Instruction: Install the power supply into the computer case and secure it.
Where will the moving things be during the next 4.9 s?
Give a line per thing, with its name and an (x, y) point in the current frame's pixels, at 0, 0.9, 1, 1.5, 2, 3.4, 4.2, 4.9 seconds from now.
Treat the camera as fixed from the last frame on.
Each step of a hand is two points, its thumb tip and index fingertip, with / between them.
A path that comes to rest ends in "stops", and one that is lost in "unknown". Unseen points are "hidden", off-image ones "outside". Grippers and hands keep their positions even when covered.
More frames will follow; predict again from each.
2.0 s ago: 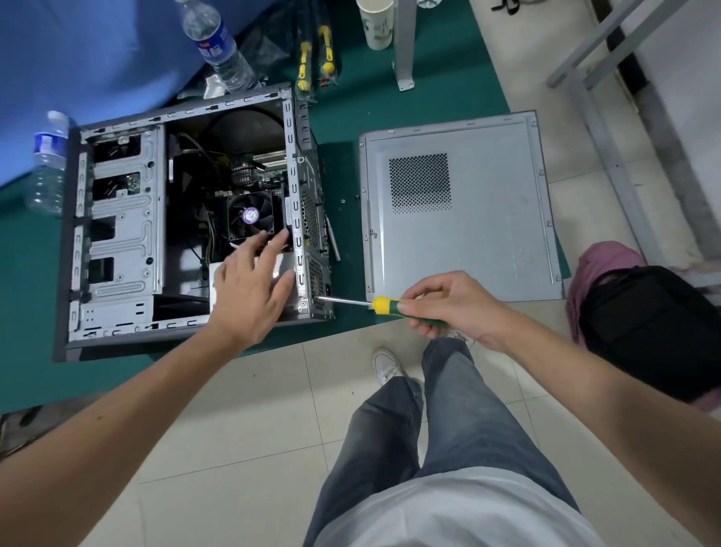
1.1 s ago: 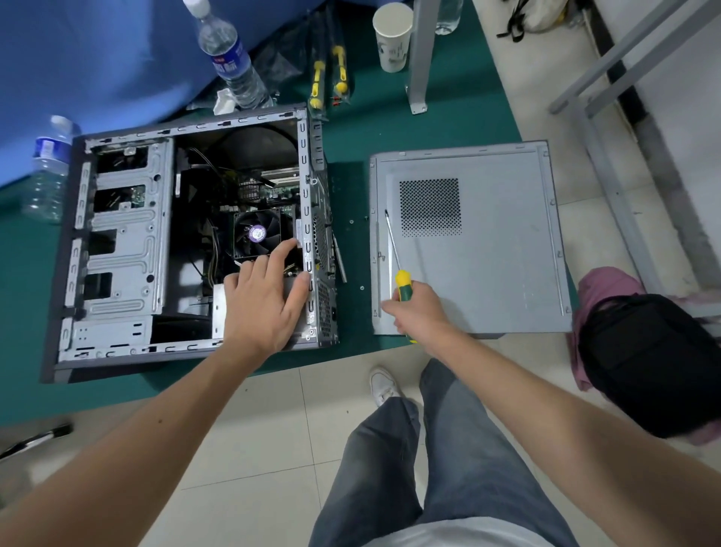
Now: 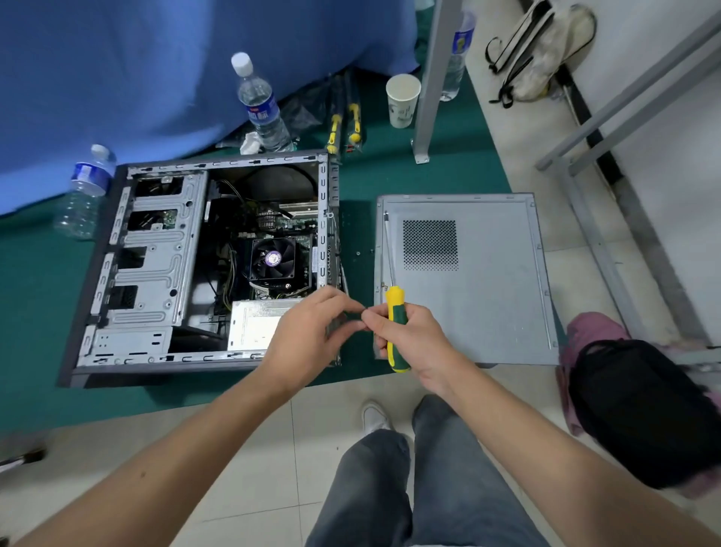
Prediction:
yellow and green screwdriver: (395, 295) (419, 314) (426, 326) (442, 333) (446, 332) (411, 361) (409, 347) (410, 346)
small metal screw: (364, 316) (383, 317) (368, 308) (358, 304) (362, 310) (342, 351) stops
left hand: (363, 325)/(363, 310) (373, 318)/(380, 317) (364, 312)/(368, 307) (354, 309)/(358, 300) (356, 311)/(362, 308) (337, 345)/(334, 348) (340, 319)/(342, 316) (314, 303)/(302, 303)
right hand: (361, 315)/(366, 317) (395, 329)/(412, 348) (405, 332)/(432, 356) (433, 333)/(461, 349) (443, 332)/(467, 344) (417, 370)/(418, 374) (419, 359)/(400, 344) (429, 334)/(434, 341)

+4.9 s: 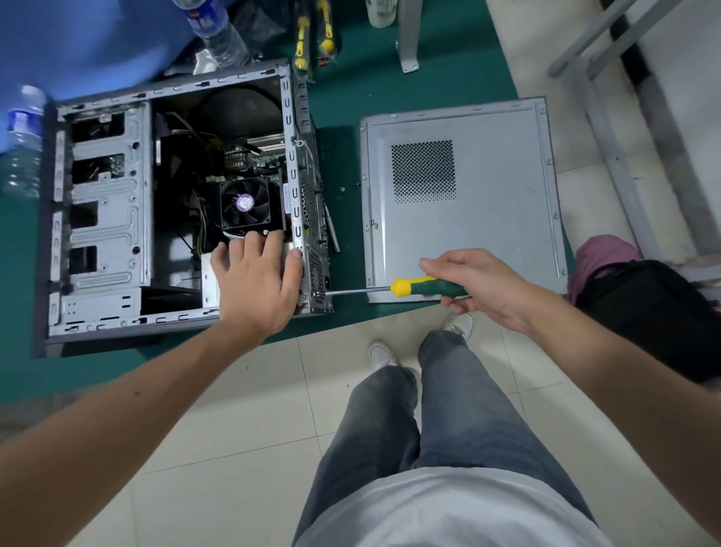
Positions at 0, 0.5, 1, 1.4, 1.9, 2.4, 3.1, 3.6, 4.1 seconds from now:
right hand: (422, 272)/(428, 280) (427, 270)/(433, 278) (428, 285)/(431, 282) (433, 270)/(434, 278) (429, 268)/(431, 281) (436, 266)/(444, 270) (435, 267)/(439, 274) (430, 266)/(425, 278) (436, 268)/(440, 264)

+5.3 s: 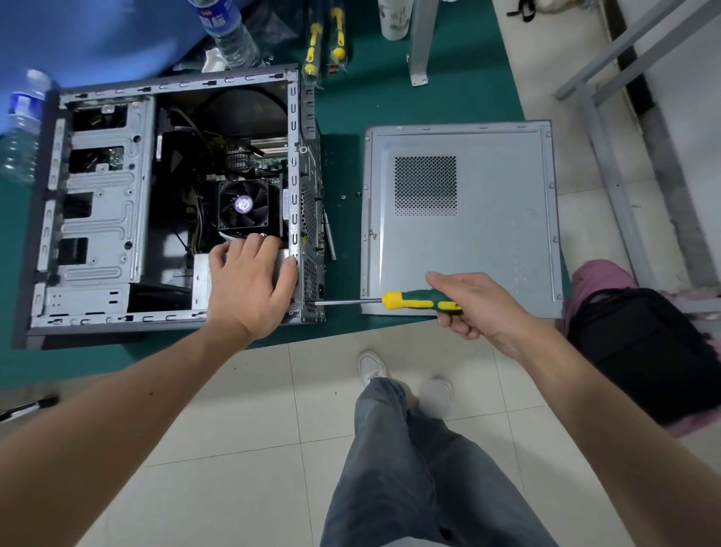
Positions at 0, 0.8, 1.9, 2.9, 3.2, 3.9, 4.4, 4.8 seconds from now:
yellow and green screwdriver: (392, 300) (374, 208) (376, 229) (445, 276) (450, 260) (405, 268) (391, 273) (388, 270)
small metal screw: hidden hidden (346, 269) (345, 252) (356, 247) (341, 262) (329, 269) (334, 267)
left hand: (285, 256)/(274, 265) (285, 258)/(276, 262) (346, 274)/(350, 269) (336, 260)/(345, 257) (346, 247)/(353, 245) (333, 258)/(331, 261) (321, 264)/(320, 268) (330, 232)/(326, 236)
right hand: (426, 277)/(430, 306) (377, 235)/(377, 235) (346, 266)/(352, 274) (444, 285)/(485, 296) (450, 270)/(493, 274) (424, 279)/(423, 267) (410, 283)/(408, 272) (407, 280)/(403, 264)

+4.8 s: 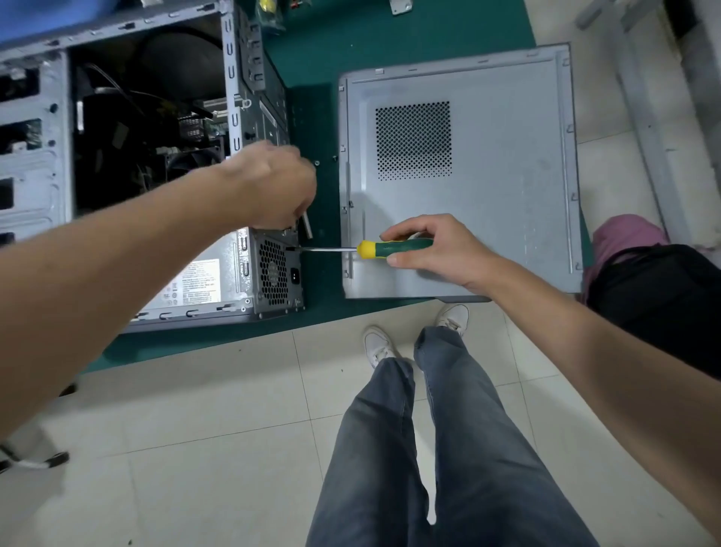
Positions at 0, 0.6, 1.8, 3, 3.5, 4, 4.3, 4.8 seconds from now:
yellow and green screwdriver: (367, 249) (361, 245) (343, 184) (327, 234) (387, 271) (404, 274) (409, 292) (415, 271)
small metal screw: hidden hidden hidden (301, 244) (272, 235) (288, 249) (302, 268) (314, 270)
left hand: (293, 208)/(289, 213) (248, 207)/(230, 164) (248, 206)/(227, 160) (290, 247)/(297, 241) (270, 243)/(266, 235) (277, 250)/(281, 243) (295, 256)/(302, 253) (306, 264)/(305, 269)
right hand: (390, 260)/(385, 240) (396, 225)/(395, 246) (354, 210)/(356, 214) (316, 248)/(338, 271) (386, 266)/(431, 275) (403, 264)/(438, 270) (411, 296)/(422, 277) (459, 252)/(456, 245)

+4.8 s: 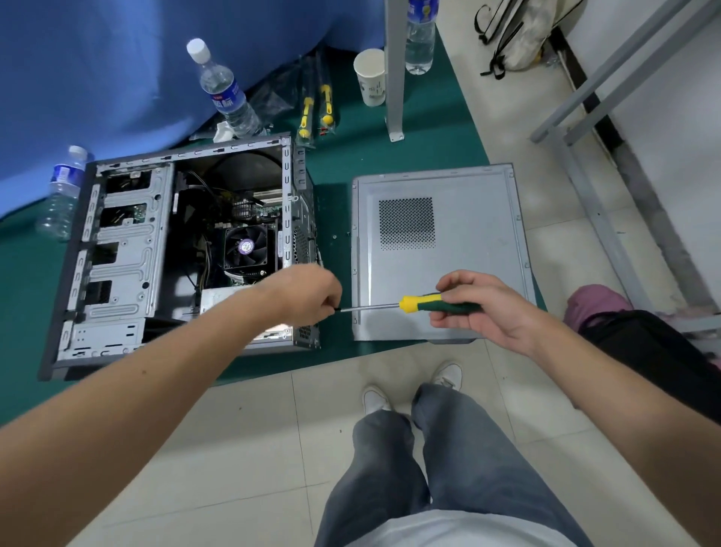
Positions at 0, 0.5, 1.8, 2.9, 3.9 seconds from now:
yellow and green screwdriver: (409, 305) (399, 327) (375, 339) (401, 302) (322, 261)
small metal screw: (337, 310) (335, 332) (317, 341) hidden hidden
left hand: (331, 306)/(330, 310) (333, 331)/(330, 330) (292, 278)/(278, 252) (290, 278)/(279, 253) (286, 259)/(268, 277)
right hand: (439, 298)/(437, 294) (427, 325)/(427, 317) (400, 323)/(402, 340) (421, 311)/(418, 319) (348, 287)/(355, 279)

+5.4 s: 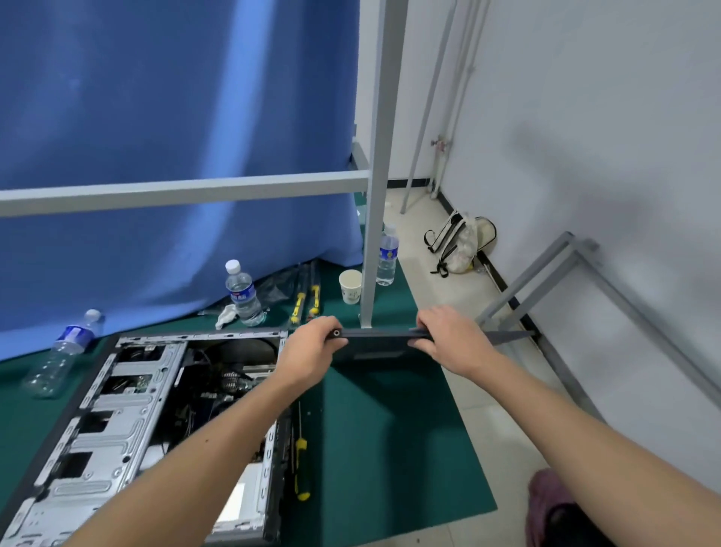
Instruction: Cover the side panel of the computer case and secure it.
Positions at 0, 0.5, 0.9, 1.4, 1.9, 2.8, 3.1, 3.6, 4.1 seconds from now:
vented computer case side panel: (411, 343) (411, 317) (426, 269) (340, 214) (300, 294) (241, 312) (248, 336) (266, 374) (247, 421)
left hand: (342, 334)/(335, 337) (338, 296)/(314, 271) (321, 301)/(302, 300) (189, 258)/(202, 256) (126, 237)/(123, 245) (87, 296)/(83, 274) (85, 287)/(90, 268) (118, 351)/(129, 330) (155, 399)/(130, 388)
right hand: (406, 340)/(422, 330) (395, 292)/(416, 281) (383, 210)/(413, 195) (328, 62)/(364, 117) (379, 212)/(382, 192) (295, 253)/(310, 211) (326, 295)/(344, 271) (331, 342)/(342, 333) (310, 376)/(325, 359)

